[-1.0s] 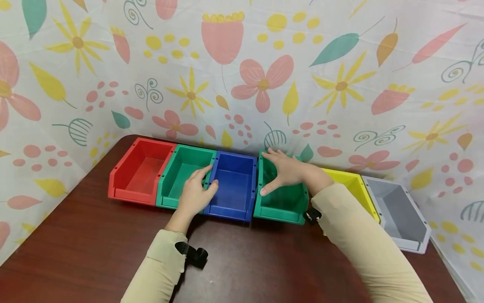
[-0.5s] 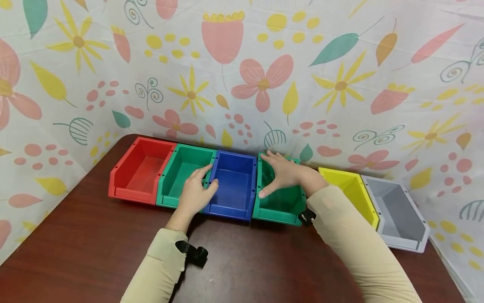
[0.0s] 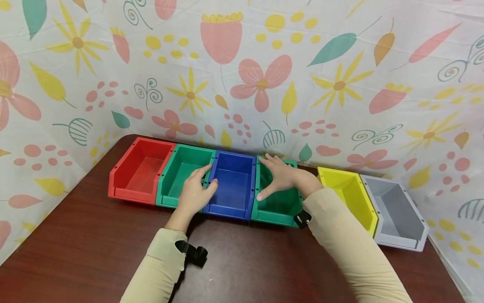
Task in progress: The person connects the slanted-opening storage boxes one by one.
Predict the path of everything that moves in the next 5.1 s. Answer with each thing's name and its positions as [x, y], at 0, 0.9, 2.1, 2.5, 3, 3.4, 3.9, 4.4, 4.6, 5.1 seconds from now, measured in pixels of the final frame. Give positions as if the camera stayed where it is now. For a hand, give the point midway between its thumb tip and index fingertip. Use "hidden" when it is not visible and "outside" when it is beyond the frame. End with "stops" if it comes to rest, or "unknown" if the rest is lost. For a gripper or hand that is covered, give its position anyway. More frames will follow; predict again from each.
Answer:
red storage box: [141, 172] [141, 172] [135, 171] [128, 169] [120, 167] stops
green storage box: [184, 177] [184, 177] [179, 176] [173, 175] [164, 174] stops
blue storage box: [231, 185] [231, 185] [225, 183] [219, 182] [208, 180] stops
green storage box: [278, 192] [278, 193] [271, 189] [264, 188] [254, 188] stops
yellow storage box: [347, 199] [347, 199] [347, 199] [350, 202] [329, 198] [320, 197] [318, 197] [317, 196] [314, 194] [310, 190]
left hand: [222, 172] [222, 172] [213, 169] [206, 167] [201, 166] [238, 174] [243, 179] unknown

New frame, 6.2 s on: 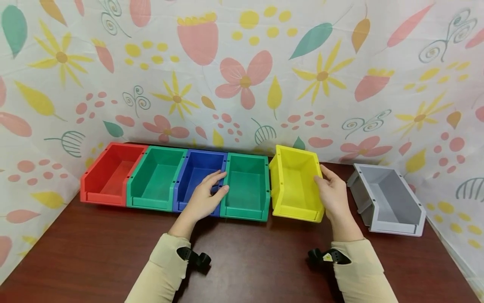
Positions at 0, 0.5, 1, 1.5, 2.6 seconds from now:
right hand: [328, 169] [325, 161] [325, 159] [314, 158] unknown

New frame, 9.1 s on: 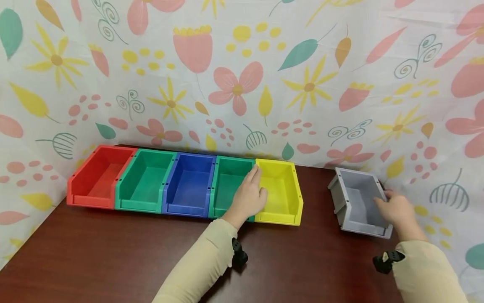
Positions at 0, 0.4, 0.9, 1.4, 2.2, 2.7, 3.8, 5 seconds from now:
gray storage box: [360, 202] [343, 197] [324, 187] [324, 186] [323, 185] [323, 187] [321, 193] hidden
right hand: [387, 195] [370, 192] [349, 183] [349, 180] [346, 172] [323, 168] [305, 177] unknown

